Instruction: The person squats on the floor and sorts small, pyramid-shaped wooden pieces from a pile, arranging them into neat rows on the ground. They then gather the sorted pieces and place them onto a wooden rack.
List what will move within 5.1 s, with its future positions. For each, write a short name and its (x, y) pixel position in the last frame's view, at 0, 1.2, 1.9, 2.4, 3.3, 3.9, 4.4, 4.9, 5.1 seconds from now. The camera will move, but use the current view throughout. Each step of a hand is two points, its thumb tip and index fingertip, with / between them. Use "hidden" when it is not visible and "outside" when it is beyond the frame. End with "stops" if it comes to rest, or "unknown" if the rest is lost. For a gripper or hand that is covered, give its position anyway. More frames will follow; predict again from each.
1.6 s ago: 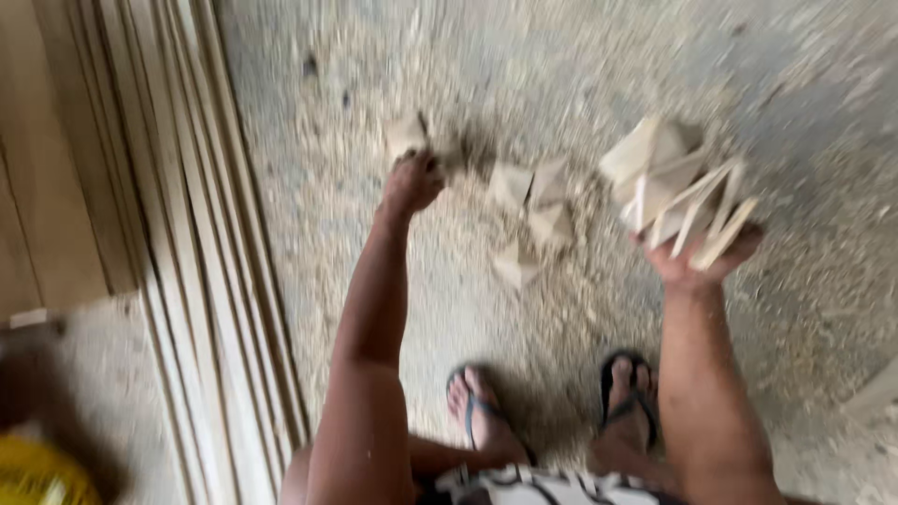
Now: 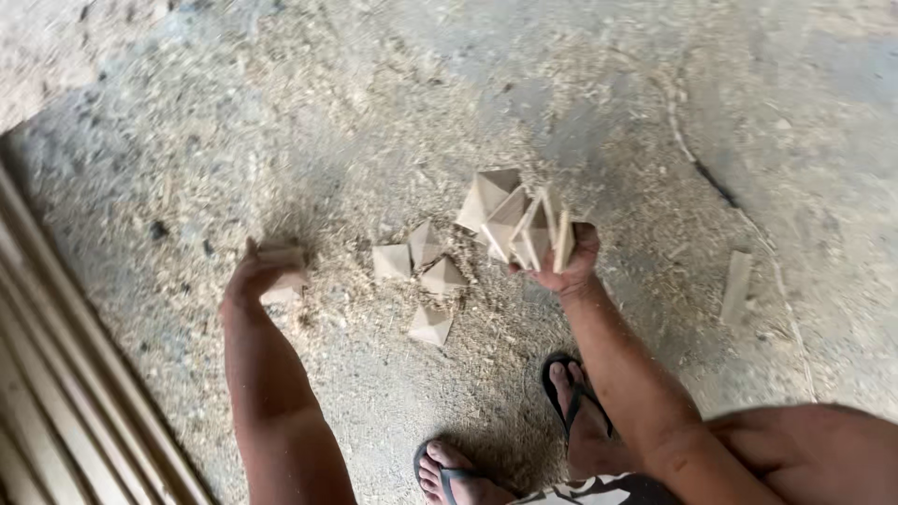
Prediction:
stack of wooden pyramid pieces: (516, 222) (536, 215) (504, 277) (503, 276) (494, 288) (494, 302) (485, 283) stops
small bunch of wooden pyramid pieces: (281, 269) (402, 273) (439, 255) (443, 256) (440, 303) (444, 324) (427, 305) (432, 302) (435, 299)
left hand: (304, 244)/(305, 239) (406, 293)/(394, 251) (449, 275)/(424, 240) (455, 273)/(426, 255) (446, 312)/(412, 310) (447, 328)/(427, 314) (443, 313)/(416, 319) (434, 311)/(427, 298) (439, 309)/(430, 299)
right hand: (575, 222)/(531, 209) (602, 219)/(557, 209) (540, 266)/(516, 274) (529, 266)/(506, 260) (512, 274)/(491, 261) (513, 280)/(487, 266) (509, 277)/(490, 251) (508, 277)/(488, 249) (507, 279)/(482, 249)

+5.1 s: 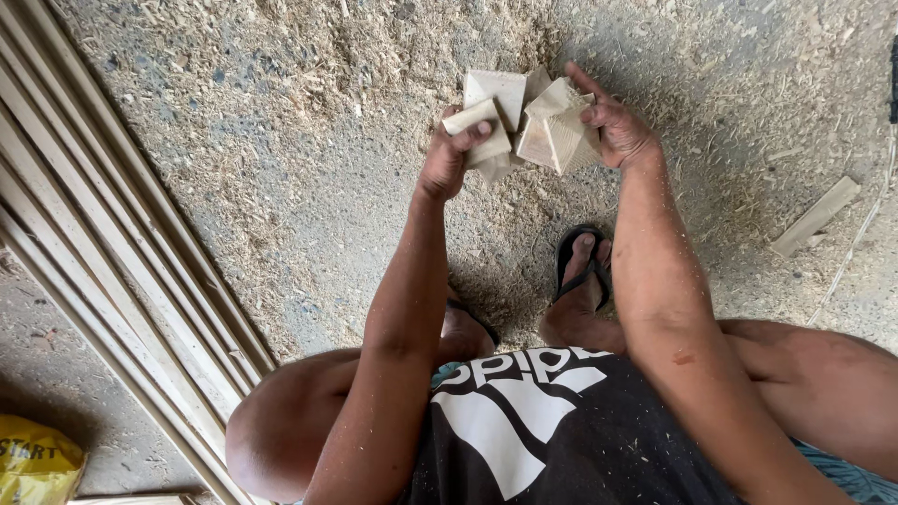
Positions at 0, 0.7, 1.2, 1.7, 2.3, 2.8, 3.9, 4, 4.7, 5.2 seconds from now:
stack of wooden pyramid pieces: (556, 125) (693, 329) hidden hidden hidden hidden hidden hidden hidden hidden
small bunch of wooden pyramid pieces: (484, 119) (460, 277) hidden hidden hidden hidden hidden hidden hidden hidden
left hand: (486, 133)/(477, 117) (385, 355)/(423, 266) unknown
right hand: (584, 124)/(565, 72) outside/(693, 134) unknown

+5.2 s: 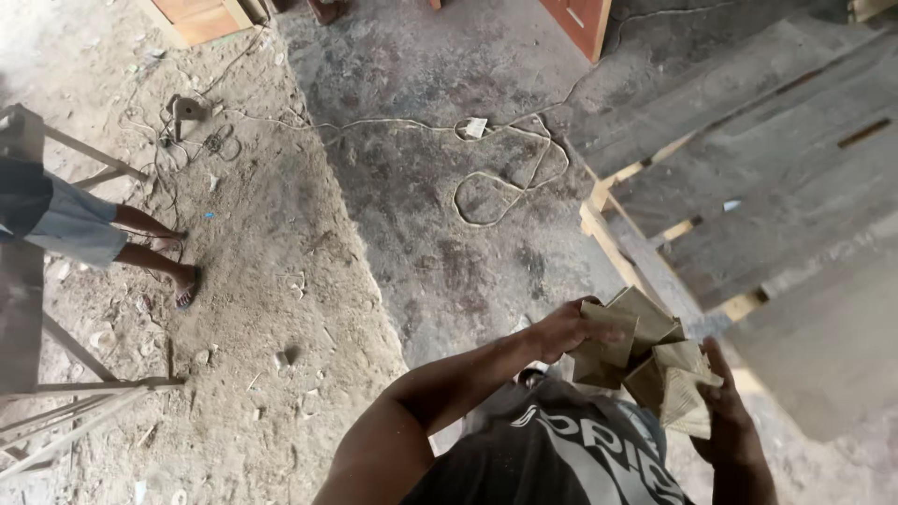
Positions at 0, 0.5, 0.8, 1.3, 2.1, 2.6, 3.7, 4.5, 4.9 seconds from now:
stack of wooden pyramid pieces: (673, 383) (728, 258) (702, 236) (720, 234) (707, 236) stops
small bunch of wooden pyramid pieces: (617, 334) (688, 214) (659, 199) (717, 169) (768, 156) (779, 163) hidden hidden hidden
wooden pyramid piece: hidden hidden hidden hidden (779, 121) (819, 122) (858, 85) stops
wooden pyramid piece: hidden hidden hidden hidden hidden (760, 173) (770, 133) (814, 127) (832, 116)
wooden pyramid piece: hidden hidden hidden hidden hidden hidden hidden (813, 118) (837, 102)
wooden pyramid piece: hidden hidden hidden hidden (784, 160) (809, 181) (842, 173) outside outside
wooden pyramid piece: hidden hidden hidden hidden hidden (852, 139) (863, 157) outside outside
left hand: (617, 339)/(618, 320) (676, 218)/(682, 203) (662, 195)/(660, 187) (718, 169)/(710, 168) (736, 177)/(765, 156) (758, 167)/(786, 140) (745, 172)/(767, 144) (802, 152)/(829, 125) (758, 147)/(772, 124)
right hand: (705, 385)/(701, 349) (763, 239)/(752, 216) (744, 217)/(744, 200) (758, 227)/(796, 240) (771, 260)/(782, 266) (774, 202)/(821, 189) (771, 201)/(818, 208) (826, 156)/(874, 164) (785, 200)/(822, 198)

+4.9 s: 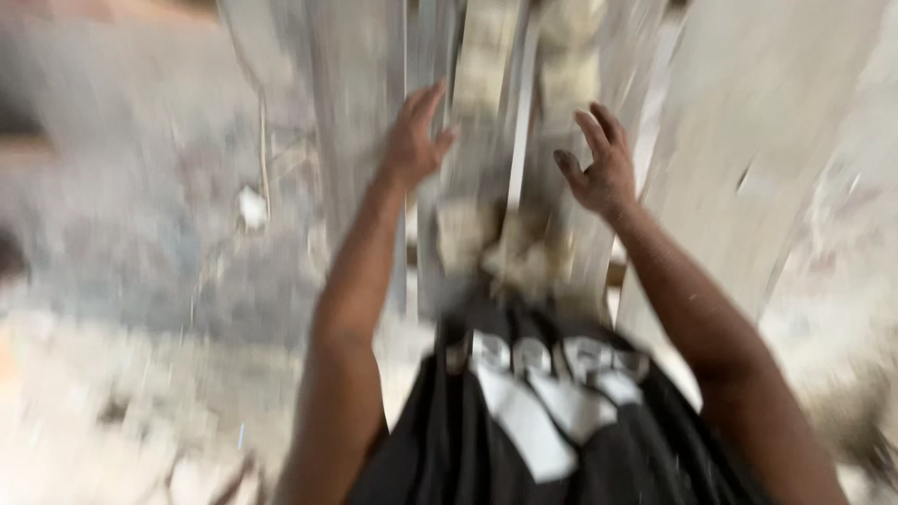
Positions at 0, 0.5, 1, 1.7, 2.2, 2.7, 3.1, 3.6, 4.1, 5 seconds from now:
wooden pyramid piece: hidden (481, 270) (499, 253) stops
wooden pyramid piece: hidden (543, 218) (525, 179) (543, 152) (567, 142) stops
wooden pyramid piece: hidden hidden hidden (490, 309) (473, 208) (479, 184) (480, 157) stops
wooden pyramid piece: hidden hidden (568, 149) (575, 157) (550, 187) (547, 160) (553, 146) stops
wooden pyramid piece: hidden hidden hidden (478, 249) (478, 249) (478, 249) (477, 221) (468, 181) stops
wooden pyramid piece: hidden hidden hidden hidden hidden hidden (526, 231) (520, 194) stops
wooden pyramid piece: hidden hidden hidden hidden hidden hidden (454, 248) (453, 248) (450, 253) (481, 234)
wooden pyramid piece: hidden hidden hidden hidden (517, 298) (517, 298) (512, 271) (524, 266) (515, 274) (515, 274)
left hand: (466, 150)/(447, 103) (479, 221)/(476, 162) (500, 232)/(503, 195) (489, 292)/(485, 272) (482, 203)/(451, 161) (474, 203)/(460, 166) (477, 242)/(472, 204) (461, 232)/(453, 208) (452, 275)/(441, 228) (461, 283)/(482, 249)
right hand: (549, 186)/(574, 135) (543, 205)/(559, 165) (542, 197)/(534, 160) (525, 175)/(541, 128) (537, 215)/(548, 172) (519, 196)/(554, 152) (522, 284)/(523, 234) (537, 280)/(543, 267) (548, 292)/(566, 242) (557, 308)/(550, 251)

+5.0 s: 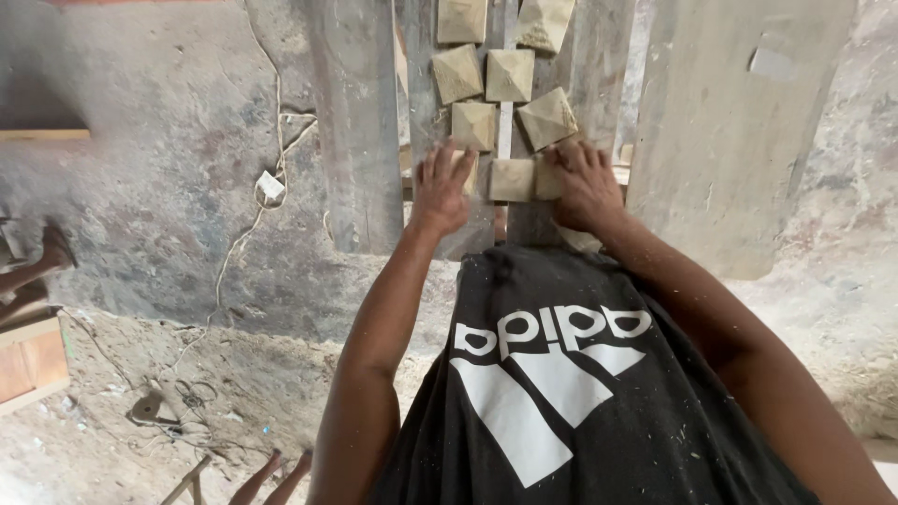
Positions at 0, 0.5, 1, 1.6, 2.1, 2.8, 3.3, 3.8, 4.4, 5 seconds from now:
wooden pyramid piece: (462, 20) (462, 20) (462, 20) (462, 20) (462, 20) (462, 20) (462, 20) (457, 1) outside outside
wooden pyramid piece: (544, 24) (544, 24) (544, 24) (544, 24) (544, 24) (544, 24) (544, 24) (535, 10) outside outside
wooden pyramid piece: (457, 73) (457, 73) (457, 73) (457, 73) (457, 73) (457, 75) (478, 93) (474, 54) stops
wooden pyramid piece: (509, 76) (509, 76) (509, 76) (509, 76) (509, 76) (509, 76) (523, 88) (524, 48) stops
wooden pyramid piece: (546, 119) (539, 116) (539, 116) (539, 116) (539, 116) (532, 122) (524, 111) stops
wooden pyramid piece: (460, 173) (451, 176) (451, 167) (451, 167) (473, 176) (479, 166) stops
wooden pyramid piece: (512, 180) (490, 184) (480, 219) (461, 205) (478, 219) (480, 208) stops
wooden pyramid piece: (553, 177) (526, 174) (532, 165) (532, 165) (526, 169) stops
wooden pyramid piece: hidden hidden (554, 236) (518, 206) (512, 212) (523, 207) stops
left hand: (459, 190)/(478, 150) (488, 201)/(483, 159) (470, 243)/(471, 213) (459, 231)/(456, 185) (479, 222)/(470, 177) (472, 115)/(443, 72) (484, 111)/(463, 71) (454, 0)/outside outside outside
right hand: (558, 208)/(548, 146) (536, 198)/(535, 148) (556, 244)/(552, 206) (509, 236)/(512, 209) (503, 223)/(527, 172) (521, 147)/(554, 96) (519, 119)/(541, 71) (540, 20)/outside outside outside

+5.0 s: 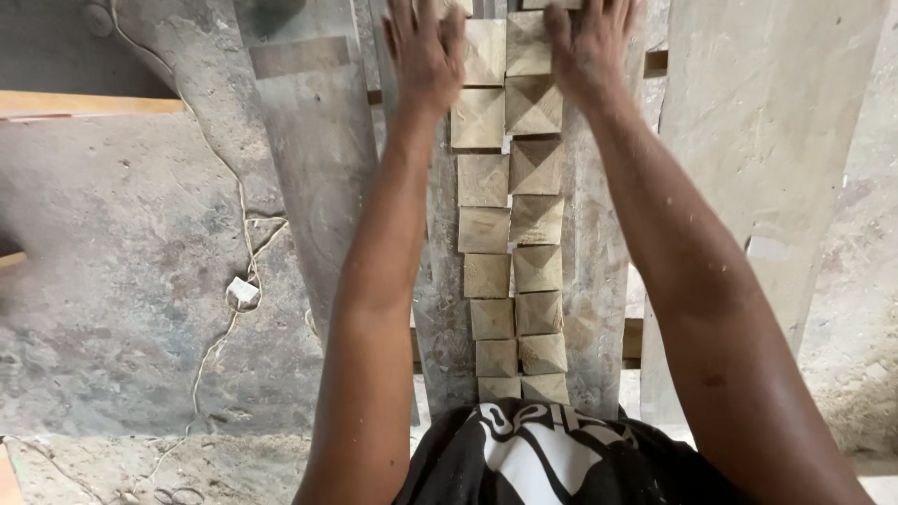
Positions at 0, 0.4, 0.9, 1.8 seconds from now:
wooden pyramid piece: (481, 52) (492, 76) hidden hidden
left hand: (464, 15)/outside (496, 37)/outside unknown
right hand: (544, 12)/outside (512, 31)/outside (571, 192)/(578, 153) (562, 432)/(579, 390)

